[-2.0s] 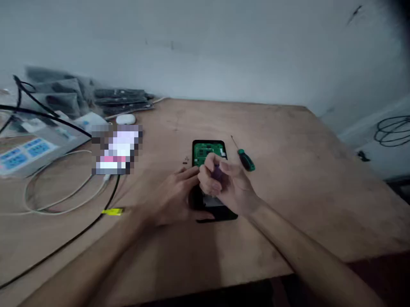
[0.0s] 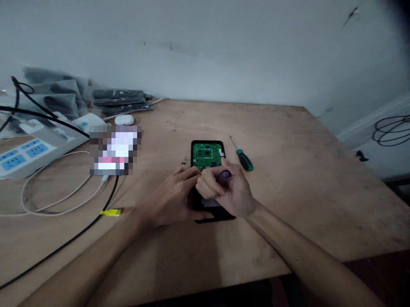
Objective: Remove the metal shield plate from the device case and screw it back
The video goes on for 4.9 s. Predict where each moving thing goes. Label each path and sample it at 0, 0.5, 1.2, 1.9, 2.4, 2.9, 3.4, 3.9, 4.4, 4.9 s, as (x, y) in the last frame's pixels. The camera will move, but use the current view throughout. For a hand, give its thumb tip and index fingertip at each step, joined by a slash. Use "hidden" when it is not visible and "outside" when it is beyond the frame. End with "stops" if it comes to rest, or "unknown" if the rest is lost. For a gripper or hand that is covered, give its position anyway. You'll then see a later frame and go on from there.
purple and red handled screwdriver: (223, 177) (218, 177) (218, 176) (213, 179) (220, 176) (215, 177) (222, 176) stops
right hand: (227, 151)/(226, 193) (220, 165)/(214, 181) (222, 160)/(220, 191) (212, 168)/(210, 186) (223, 154)/(222, 192) (215, 168)/(212, 180) (219, 155)/(226, 193) (222, 159)/(222, 192) (219, 160)/(220, 189) (223, 161)/(218, 190)

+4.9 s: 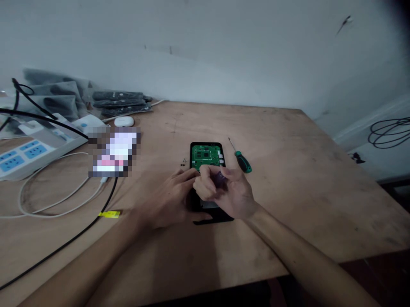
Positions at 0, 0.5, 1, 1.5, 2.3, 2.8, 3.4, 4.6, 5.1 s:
purple and red handled screwdriver: (218, 179) (219, 179) (220, 179) (216, 178) (216, 176) (213, 175) (212, 177) (210, 180) (218, 179)
left hand: (210, 217)/(208, 192) (211, 218)/(207, 192) (211, 218)/(204, 196) (210, 218)/(209, 192) (208, 201)/(207, 197) (207, 199)/(208, 195) (207, 200)/(207, 193) (209, 218)/(206, 196) (211, 218)/(205, 198)
right hand: (221, 164)/(217, 191) (217, 161)/(218, 194) (221, 154)/(222, 196) (218, 169)/(213, 189) (217, 157)/(218, 194) (215, 159)/(214, 190) (214, 165)/(208, 184) (212, 169)/(208, 188) (220, 159)/(219, 198)

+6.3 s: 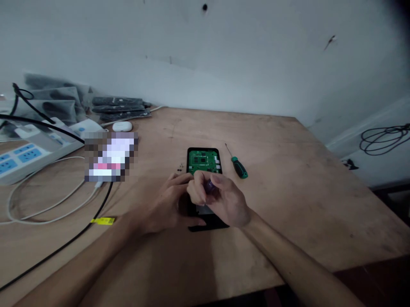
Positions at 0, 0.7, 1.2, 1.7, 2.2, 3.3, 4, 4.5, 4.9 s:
purple and red handled screwdriver: (208, 186) (213, 184) (205, 186) (212, 187) (205, 191) (205, 187) (201, 193) (204, 192) (206, 189)
left hand: (204, 226)/(201, 201) (204, 223)/(202, 201) (204, 224)/(202, 204) (205, 224)/(201, 203) (203, 223)/(198, 203) (203, 221)/(202, 202) (203, 215)/(204, 200) (203, 214)/(200, 206) (201, 211)/(199, 207)
right hand: (211, 173)/(206, 199) (218, 162)/(213, 202) (205, 178)/(201, 188) (215, 165)/(208, 204) (201, 184)/(202, 193) (205, 177)/(205, 191) (199, 189)/(196, 195) (203, 179)/(201, 197) (211, 171)/(203, 206)

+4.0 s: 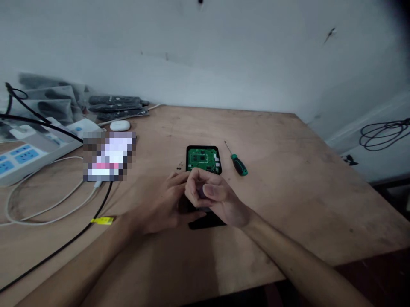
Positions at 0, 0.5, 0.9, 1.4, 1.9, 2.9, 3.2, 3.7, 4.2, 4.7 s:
purple and red handled screwdriver: (201, 191) (203, 190) (205, 187) (205, 187) (203, 188) (206, 187) (205, 186) (207, 186) (209, 188) (222, 175)
left hand: (203, 212)/(204, 198) (203, 211)/(200, 204) (201, 209)/(199, 205) (198, 206)/(203, 198) (200, 202)/(201, 200) (204, 223)/(205, 194) (203, 221)/(198, 202) (204, 222)/(200, 200) (204, 219)/(194, 205) (202, 201)/(207, 199)
right hand: (198, 187)/(196, 193) (203, 177)/(201, 194) (210, 168)/(203, 203) (205, 176)/(199, 190) (202, 176)/(204, 188) (206, 176)/(207, 188) (205, 172)/(203, 201) (209, 173)/(204, 192) (210, 167)/(207, 206) (230, 147)/(226, 191)

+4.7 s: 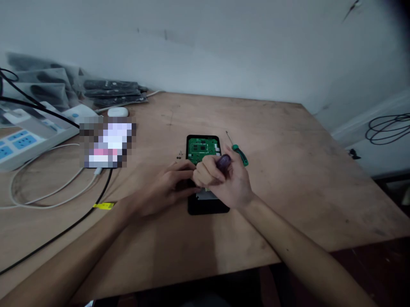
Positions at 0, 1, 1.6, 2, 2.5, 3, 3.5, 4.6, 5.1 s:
purple and red handled screwdriver: (222, 164) (234, 155) (225, 159) (219, 162) (222, 159) (221, 160) (218, 163) stops
left hand: (201, 189)/(206, 188) (197, 180)/(195, 179) (183, 161)/(182, 161) (180, 161)/(183, 160) (173, 160)/(176, 162) (173, 161)/(178, 157) (177, 160)/(175, 160) (175, 162)/(174, 165) (173, 163)/(173, 164)
right hand: (231, 135)/(226, 180) (245, 128)/(237, 172) (237, 135)/(226, 174) (227, 139)/(221, 178) (225, 140)/(223, 174) (227, 140)/(222, 175) (225, 141)/(219, 177) (223, 141)/(217, 179) (219, 144)/(216, 178)

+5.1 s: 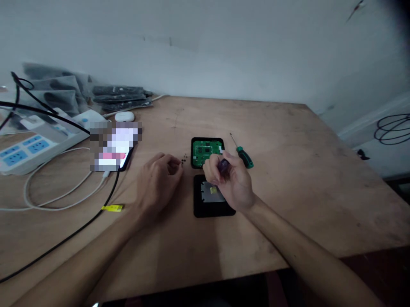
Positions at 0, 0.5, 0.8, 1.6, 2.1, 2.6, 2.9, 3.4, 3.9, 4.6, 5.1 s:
purple and red handled screwdriver: (223, 166) (223, 166) (222, 167) (236, 163) (256, 126) (274, 135) (274, 143) (265, 148) (254, 153) stops
left hand: (179, 165)/(179, 167) (179, 164)/(179, 166) (180, 165)/(180, 165) (198, 175)/(196, 171) (215, 213)/(218, 196) (216, 216)/(221, 195) (216, 215)/(221, 198) (214, 212)/(219, 194) (213, 206)/(217, 185) (205, 201)/(200, 192) (208, 199)/(185, 197)
right hand: (226, 146)/(223, 180) (227, 145)/(223, 181) (223, 150)/(222, 181) (250, 134)/(238, 156) (274, 115)/(256, 109) (274, 140)/(273, 135) (273, 145)/(271, 143) (264, 149)/(263, 152) (253, 155)/(253, 155) (218, 169)/(218, 175) (223, 166)/(221, 182)

